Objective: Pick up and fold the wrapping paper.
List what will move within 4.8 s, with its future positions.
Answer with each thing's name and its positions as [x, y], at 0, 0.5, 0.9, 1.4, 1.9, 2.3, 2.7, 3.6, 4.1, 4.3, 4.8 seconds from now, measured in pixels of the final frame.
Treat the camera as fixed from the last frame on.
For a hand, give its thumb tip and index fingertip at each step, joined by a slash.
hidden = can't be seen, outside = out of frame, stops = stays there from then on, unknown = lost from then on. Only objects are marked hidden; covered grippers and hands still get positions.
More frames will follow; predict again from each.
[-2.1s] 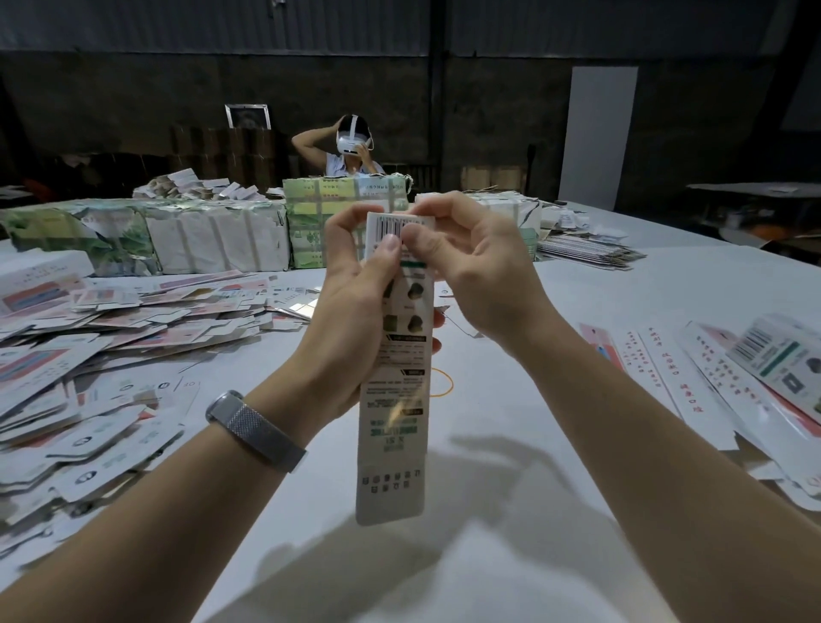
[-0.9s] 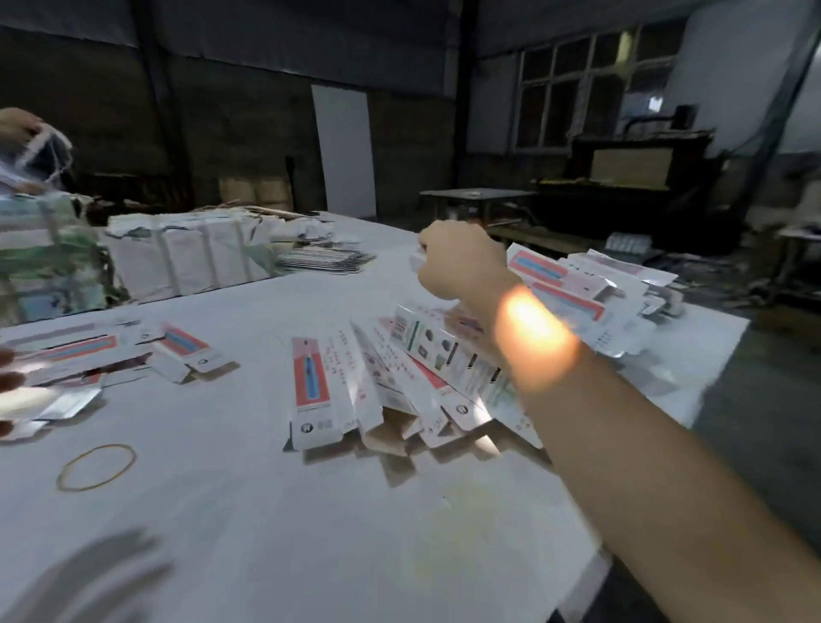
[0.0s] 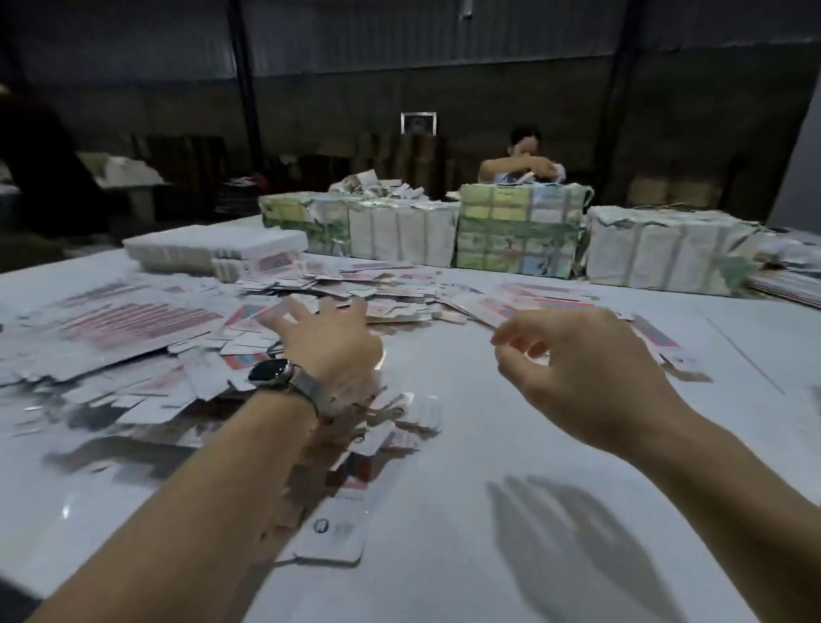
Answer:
white printed paper carton: hidden hidden [535, 264] [606, 360] [573, 359] [569, 373] [567, 367] [613, 372] [614, 376] [628, 387] [618, 396]
left hand: [370, 344]/[365, 310] [338, 321]/[345, 310] [465, 283]/[485, 284] [634, 362]/[670, 327] [616, 265]/[659, 305] [612, 318]/[625, 334] [640, 314]/[625, 297] [636, 320]/[622, 237] [657, 311]/[629, 233] [668, 319]/[635, 237] [672, 324]/[647, 222]
right hand: [501, 347]/[494, 346] [467, 324]/[458, 330] [545, 271]/[536, 253] [678, 258]/[696, 205] [625, 255]/[635, 241] [626, 263]/[656, 298] [639, 251]/[690, 285] [639, 255]/[632, 247] [668, 240]/[685, 185] [673, 244]/[655, 222] [664, 239]/[639, 238]

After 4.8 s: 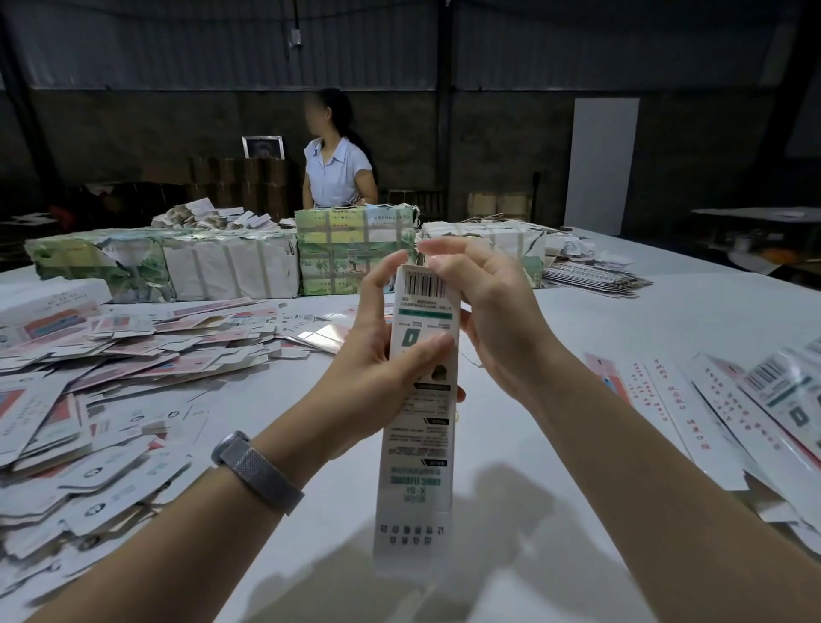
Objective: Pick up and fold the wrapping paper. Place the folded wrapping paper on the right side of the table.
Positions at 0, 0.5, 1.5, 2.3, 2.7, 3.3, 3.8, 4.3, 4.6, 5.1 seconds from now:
white printed paper carton: [419, 417] [415, 421] [395, 418] [477, 354] outside hidden hidden hidden hidden hidden
white printed paper carton: hidden hidden hidden hidden hidden hidden hidden hidden [309, 324] [422, 320]
left hand: [450, 337]/[413, 244] [452, 346]/[407, 246] [427, 333]/[401, 273] [438, 351]/[442, 233] unknown
right hand: [432, 258]/[414, 259] [437, 259]/[412, 270] [424, 272]/[407, 274] [422, 279]/[459, 197] [818, 295]/outside [533, 325]/[520, 319] [321, 409]/[313, 413] [328, 405]/[318, 409] [346, 361]/[332, 365] [453, 245]/[462, 221]

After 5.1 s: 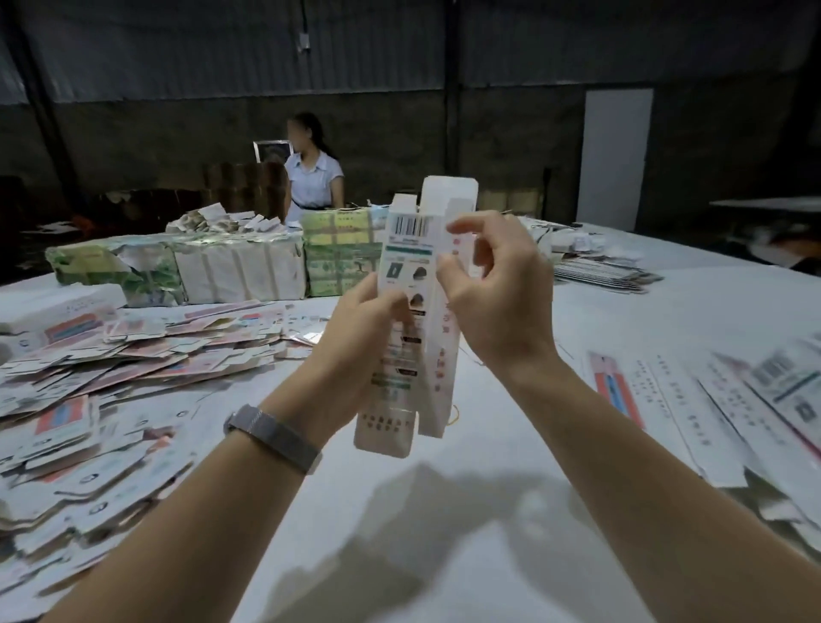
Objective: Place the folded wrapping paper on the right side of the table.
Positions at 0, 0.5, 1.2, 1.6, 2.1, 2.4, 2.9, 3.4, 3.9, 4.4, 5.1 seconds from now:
white printed paper carton: [416, 319] [436, 391] [415, 398] [426, 404] [431, 401] [432, 403] [429, 417] [427, 426] stops
left hand: [414, 315]/[435, 287] [445, 317]/[441, 262] [425, 268]/[438, 239] [430, 273]/[425, 245] [412, 271]/[420, 268] [419, 273]/[426, 260] [425, 290]/[414, 257] [421, 293]/[424, 266] [420, 294]/[426, 258] [417, 281]/[426, 243] [423, 272]/[438, 236]
right hand: [445, 244]/[454, 219] [444, 257]/[445, 236] [420, 266]/[453, 292] [431, 265]/[466, 285] [437, 264]/[425, 257] [448, 268]/[433, 283] [446, 285]/[429, 259] [438, 289]/[412, 280] [448, 277]/[418, 276] [448, 263]/[416, 262] [434, 271]/[416, 259]

